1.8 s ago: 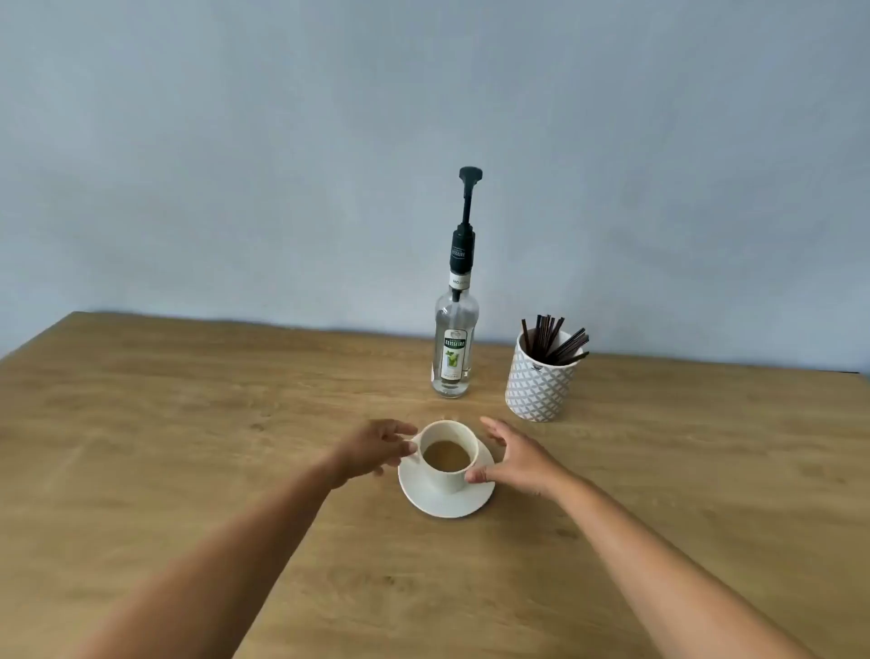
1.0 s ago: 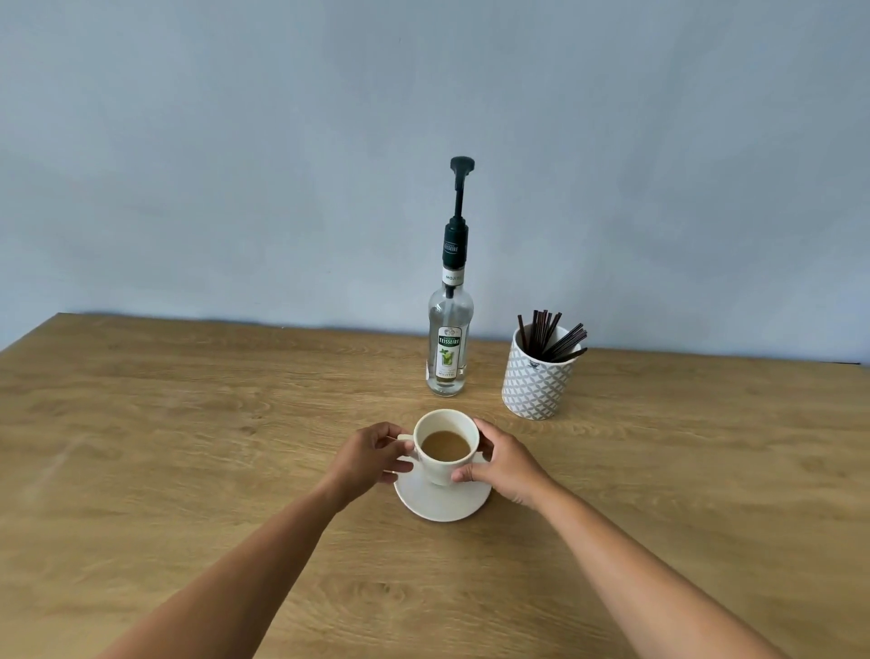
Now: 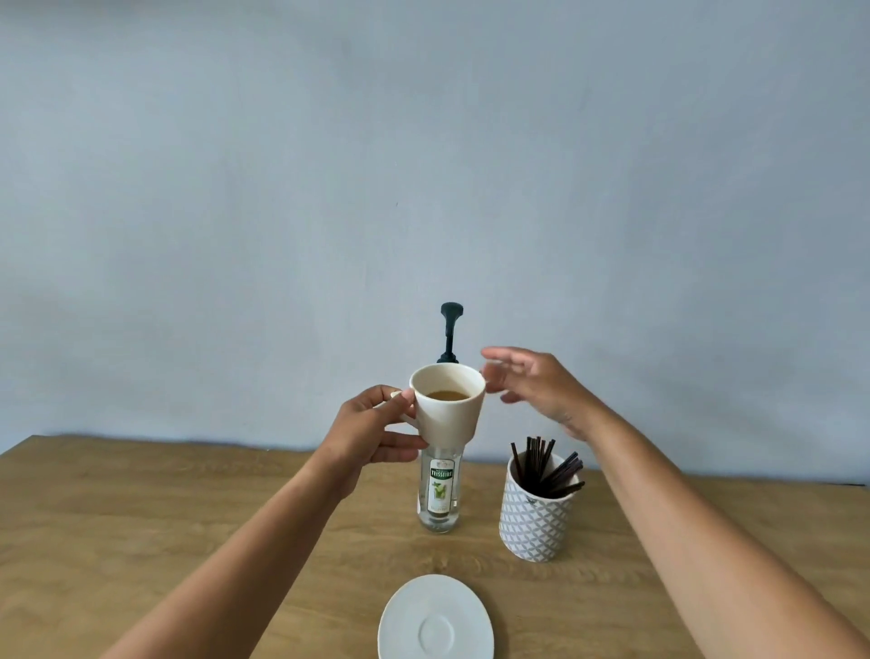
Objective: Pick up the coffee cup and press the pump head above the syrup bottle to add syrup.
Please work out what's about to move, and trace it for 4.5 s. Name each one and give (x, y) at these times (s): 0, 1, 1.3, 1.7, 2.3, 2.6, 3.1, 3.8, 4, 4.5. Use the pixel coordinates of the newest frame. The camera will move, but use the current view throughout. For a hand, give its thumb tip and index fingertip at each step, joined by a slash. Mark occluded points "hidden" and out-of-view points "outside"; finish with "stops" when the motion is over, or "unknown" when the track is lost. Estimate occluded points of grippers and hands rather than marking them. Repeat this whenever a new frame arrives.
white coffee cup: (447, 404) (442, 378) stops
dark green syrup pump head: (451, 311) (452, 322) stops
left hand: (413, 392)/(414, 407) (412, 365)/(412, 382) stops
right hand: (481, 372)/(479, 354) (410, 286)/(418, 313) (418, 299)/(414, 317) (408, 293)/(416, 318) (410, 297)/(414, 323) (405, 289)/(418, 315) stops

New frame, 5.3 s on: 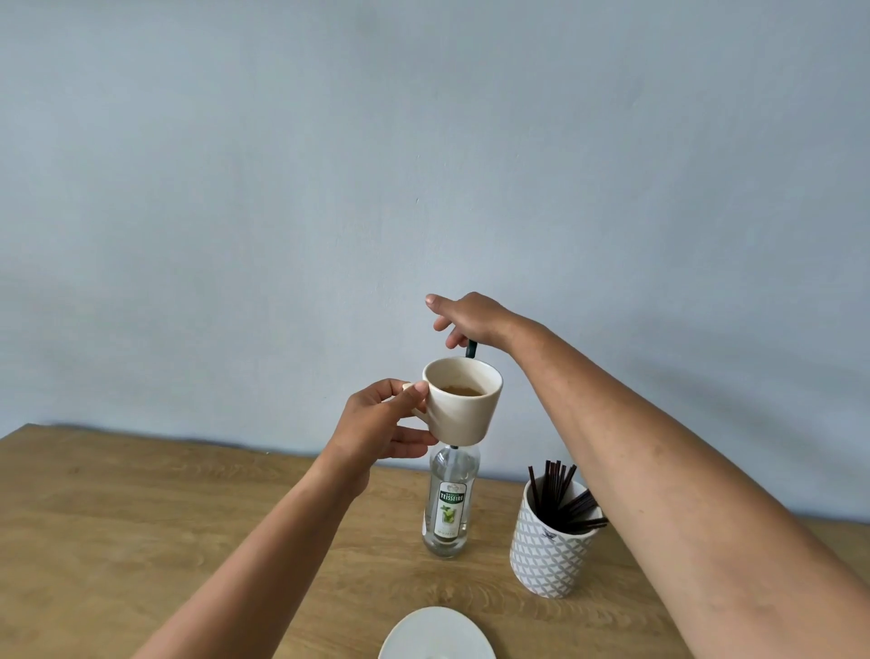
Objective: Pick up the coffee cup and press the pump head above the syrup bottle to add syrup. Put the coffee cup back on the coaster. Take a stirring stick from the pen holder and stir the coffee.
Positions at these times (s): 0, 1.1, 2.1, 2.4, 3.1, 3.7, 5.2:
white coffee cup: (461, 401) (447, 472) (440, 656) stops
left hand: (426, 383)/(426, 401) (410, 463)/(406, 474) (400, 654)/outside outside outside outside outside/(396, 656)
right hand: (428, 298)/(437, 333) (494, 432)/(482, 443) outside/(467, 611) outside/(469, 620) (600, 519)/(620, 519) (593, 517)/(600, 528) (638, 472)/(629, 469)

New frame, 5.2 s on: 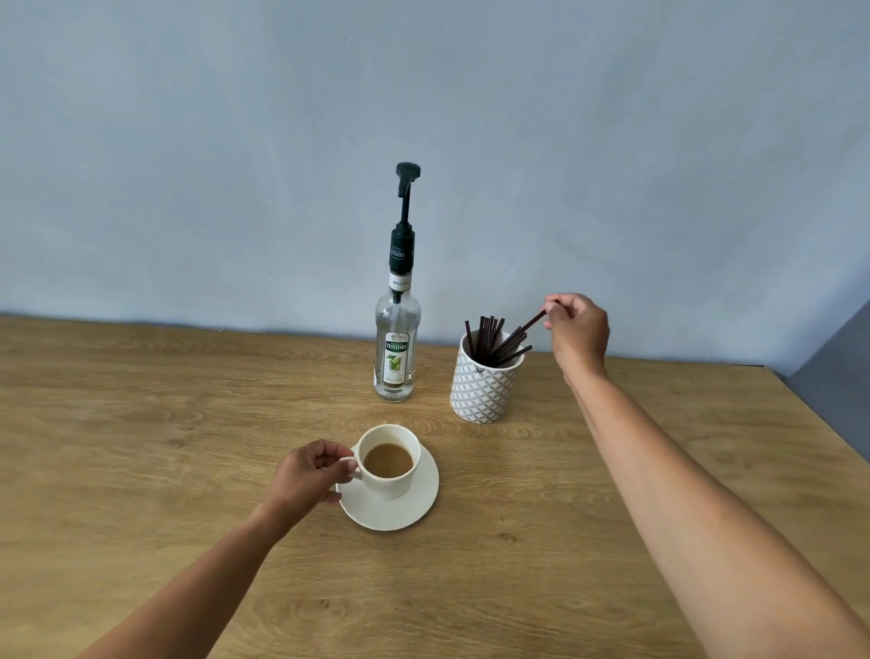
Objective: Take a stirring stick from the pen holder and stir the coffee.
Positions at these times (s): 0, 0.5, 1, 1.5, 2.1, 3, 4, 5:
dark brown stirring stick: (526, 326) (448, 385) (404, 440) (401, 439) (397, 445) (413, 443) (391, 452) (406, 446)
right hand: (551, 307)/(544, 304) (482, 337)/(473, 332) (404, 422)/(398, 408) (403, 438)/(393, 439) (397, 444)/(387, 441) (413, 440)/(401, 442) (388, 452)/(377, 453) (405, 442)/(395, 444)

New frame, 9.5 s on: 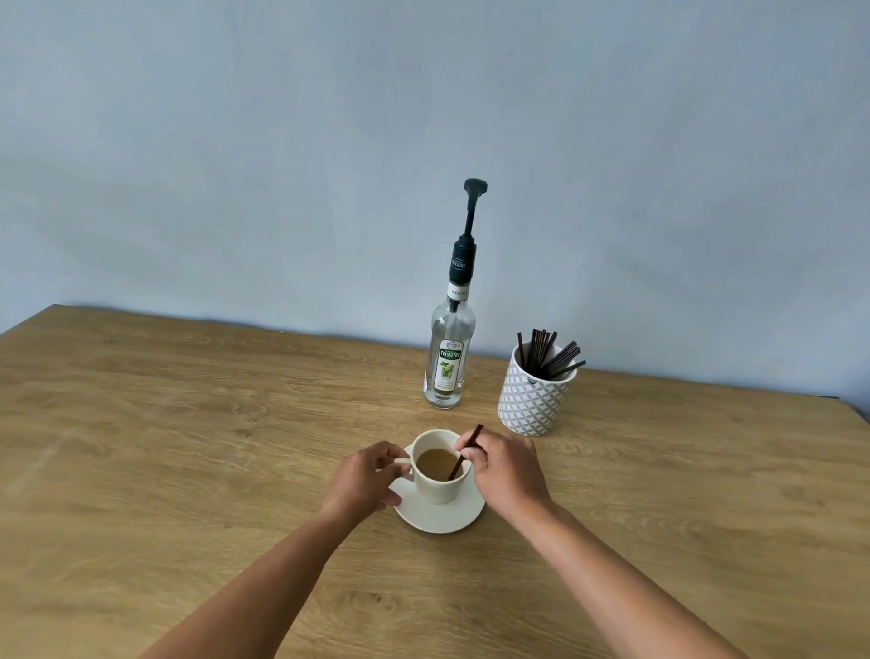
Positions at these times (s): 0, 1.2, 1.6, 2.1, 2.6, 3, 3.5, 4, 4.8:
dark brown stirring stick: (465, 452) (457, 448) (446, 457) (457, 450) (463, 444) (446, 440) (442, 448) (447, 451) (456, 448)
right hand: (466, 446)/(455, 445) (459, 445)/(447, 442) (447, 453)/(436, 452) (456, 446)/(445, 448) (464, 437)/(456, 439) (447, 432)/(437, 433) (440, 442)/(432, 443) (446, 444)/(438, 445) (458, 441)/(448, 444)

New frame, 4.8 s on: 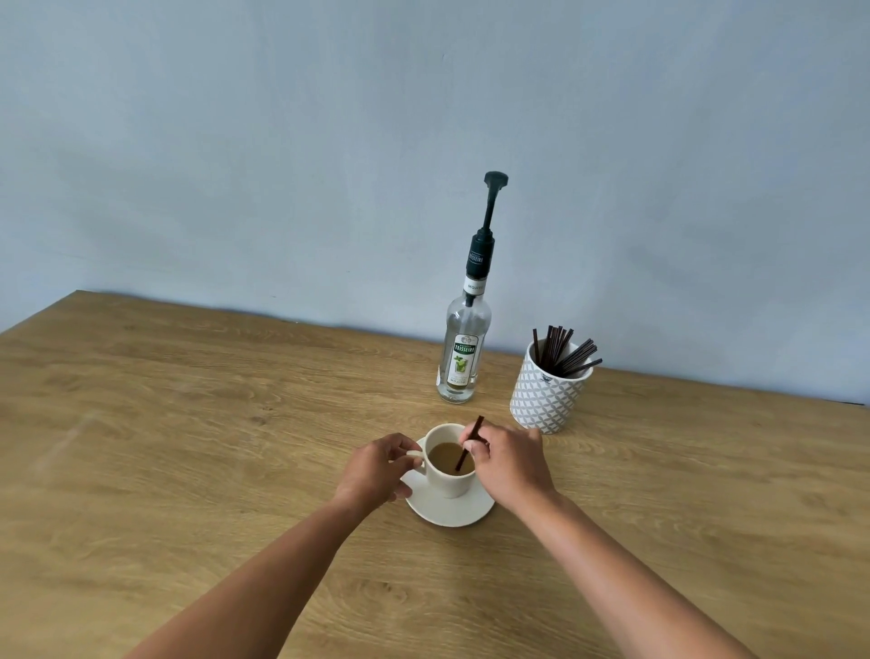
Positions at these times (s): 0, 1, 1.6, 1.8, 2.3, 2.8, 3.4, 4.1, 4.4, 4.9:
left hand: (416, 460)/(419, 456) (416, 463)/(419, 458) (416, 461)/(418, 457) (416, 462)/(418, 457) (415, 461)/(418, 456) (415, 462)/(420, 453) (382, 484)/(371, 454) (380, 485)/(373, 452) stops

